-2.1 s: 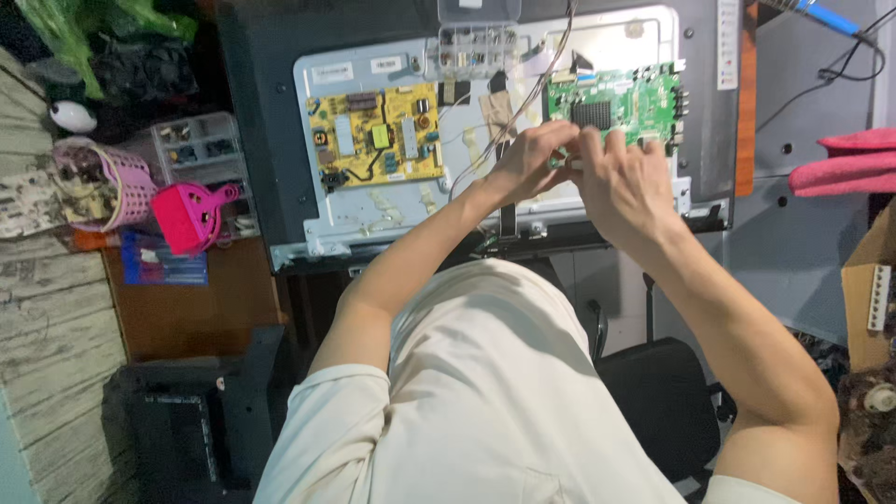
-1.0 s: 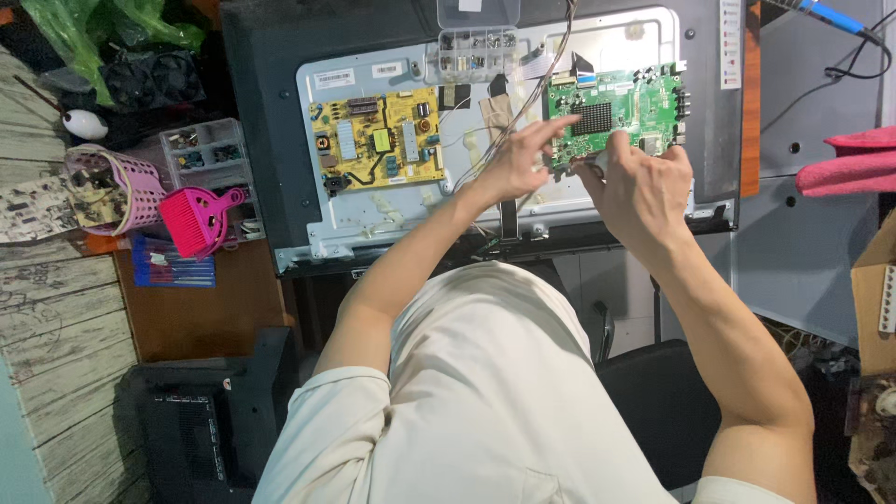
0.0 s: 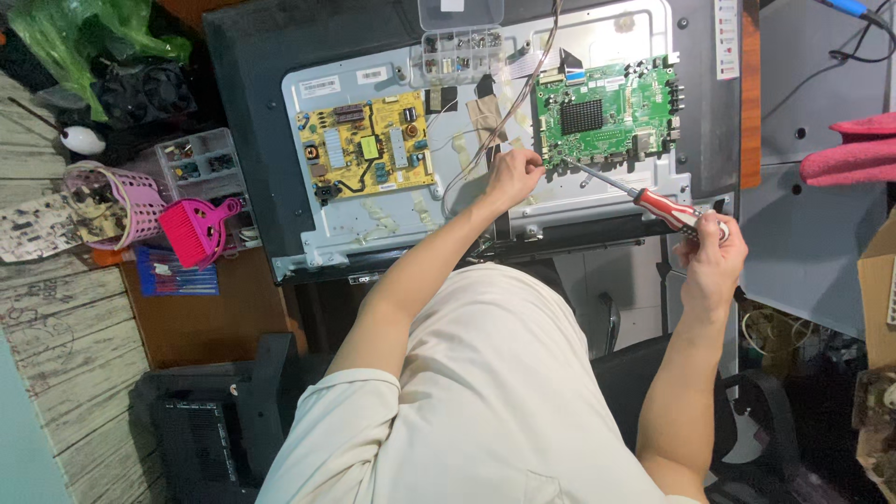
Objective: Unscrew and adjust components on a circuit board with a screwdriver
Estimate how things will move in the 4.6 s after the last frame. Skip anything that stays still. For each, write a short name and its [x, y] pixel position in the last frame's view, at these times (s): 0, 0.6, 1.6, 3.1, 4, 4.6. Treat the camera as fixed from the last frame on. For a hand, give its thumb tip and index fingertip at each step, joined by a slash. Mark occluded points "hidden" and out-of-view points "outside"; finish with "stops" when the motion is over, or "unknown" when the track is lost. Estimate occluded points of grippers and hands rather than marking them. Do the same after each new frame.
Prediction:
red and white handled screwdriver: [650, 200] [617, 207] [524, 173] [509, 137] stops
left hand: [544, 168]/[542, 165] [557, 187]/[557, 161] [446, 78]/[453, 85] [497, 53]/[497, 48] [493, 59]/[499, 39] [498, 64]/[503, 45]
right hand: [709, 215]/[701, 221] [667, 215]/[642, 213] [557, 205]/[538, 194] [513, 189]/[506, 166] [511, 180]/[502, 160] [512, 180]/[506, 161]

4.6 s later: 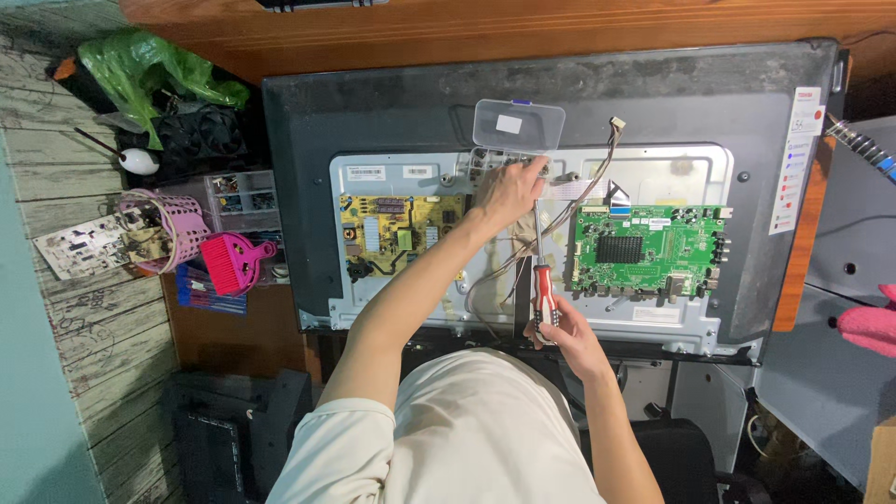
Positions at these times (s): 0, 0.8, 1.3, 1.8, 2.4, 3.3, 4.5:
red and white handled screwdriver: [542, 274] [546, 275] [551, 284] [562, 280] [575, 281] [594, 291] [709, 280]
left hand: [541, 188]/[550, 169] [541, 187]/[547, 162] [510, 184]/[505, 167] [537, 167]/[539, 160] [548, 161]/[547, 165] [571, 203]/[571, 204] [606, 324]/[609, 317]
right hand: [534, 327]/[532, 302] [539, 325]/[535, 299] [540, 333]/[540, 321] [542, 322]/[545, 316] [552, 317]/[557, 315] [563, 324]/[568, 318] [604, 313]/[627, 305]

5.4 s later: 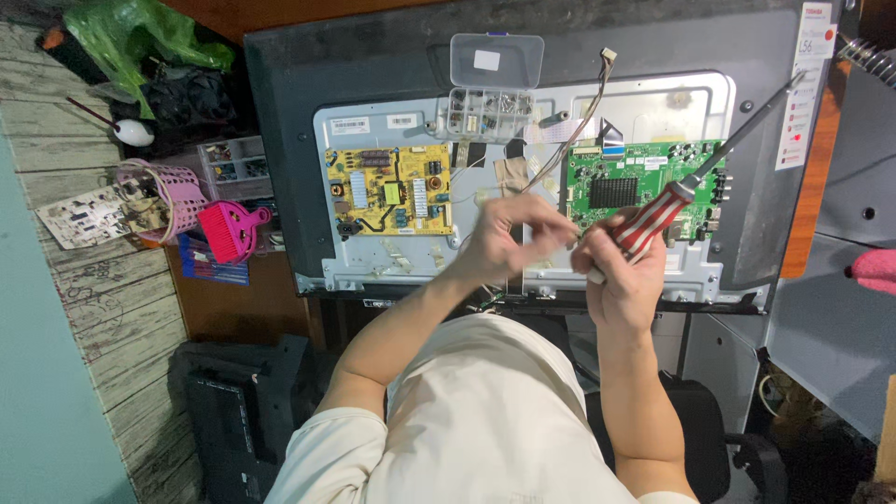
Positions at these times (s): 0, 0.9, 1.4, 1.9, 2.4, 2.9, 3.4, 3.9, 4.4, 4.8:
red and white handled screwdriver: [682, 190] [660, 250] [651, 252] [585, 250] [536, 261] [529, 263] [521, 271] [524, 294] [567, 310] [591, 314]
small metal screw: hidden hidden hidden hidden [501, 194] [487, 198] [479, 205] [503, 223] [554, 239] [572, 246]
left hand: [571, 234]/[576, 230] [578, 217]/[579, 206] [580, 213]/[573, 211] [544, 209]/[540, 188] [494, 188]/[499, 181] [482, 193]/[492, 189] [474, 199]/[484, 197] [498, 216]/[509, 214] [551, 237]/[563, 234] [571, 245]/[582, 247]
right hand: [590, 232]/[613, 223] [610, 256]/[624, 260] [601, 262]/[614, 264] [555, 276]/[561, 272] [539, 291]/[538, 284] [531, 291]/[534, 284] [521, 299]/[531, 287] [522, 317]/[514, 319] [564, 338]/[583, 326] [588, 343]/[605, 332]

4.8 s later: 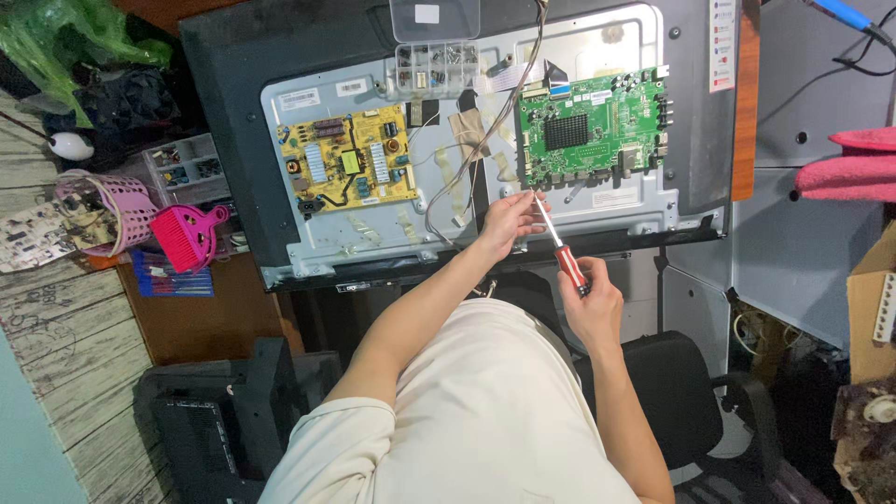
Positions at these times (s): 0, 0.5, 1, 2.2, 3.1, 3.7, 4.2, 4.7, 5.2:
red and white handled screwdriver: [560, 248] [559, 241] [555, 237] [557, 211] [558, 204] [550, 194] [550, 202] [560, 206] [558, 205]
left hand: [533, 192]/[544, 195] [529, 187]/[543, 192] [530, 186]/[545, 195] [527, 183]/[543, 193] [526, 187]/[531, 183] stops
right hand: [561, 276]/[576, 264] [562, 267]/[577, 255] [557, 264]/[574, 253] [560, 235]/[568, 211] [561, 228]/[565, 201] [560, 207]/[569, 188] [558, 215]/[564, 202] [574, 220]/[579, 207] [571, 217]/[578, 206]

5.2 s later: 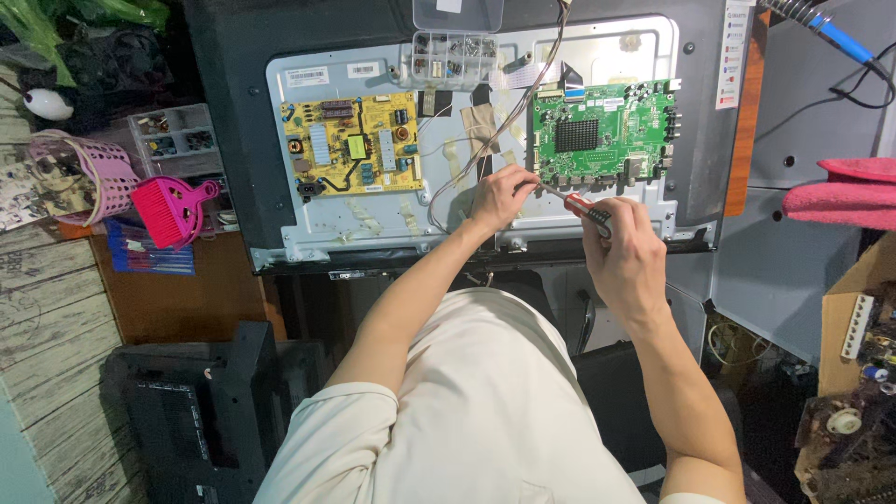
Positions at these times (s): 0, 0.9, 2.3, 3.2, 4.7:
red and white handled screwdriver: [578, 204] [571, 200] [569, 203] [559, 202] [568, 201]
right hand: [590, 218]/[599, 207] [576, 212]/[583, 197] [574, 219]/[586, 201] [570, 225]/[574, 203] [573, 202]/[601, 192]

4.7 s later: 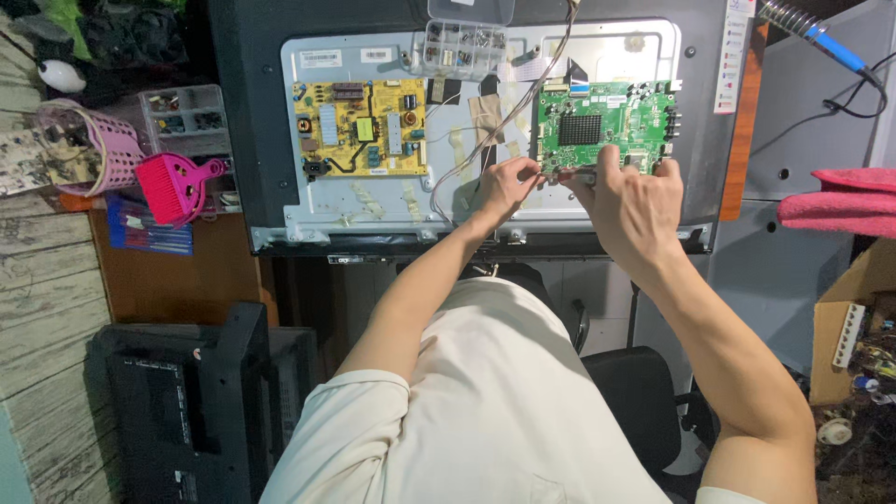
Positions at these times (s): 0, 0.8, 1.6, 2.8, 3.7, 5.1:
red and white handled screwdriver: [571, 178] [551, 178] [559, 179] [554, 181] [556, 182] hidden
right hand: [576, 179]/[604, 170] [561, 196]/[560, 173] [561, 186]/[580, 177] [542, 182]/[569, 187] [560, 186]/[576, 179] [563, 199]/[564, 188]

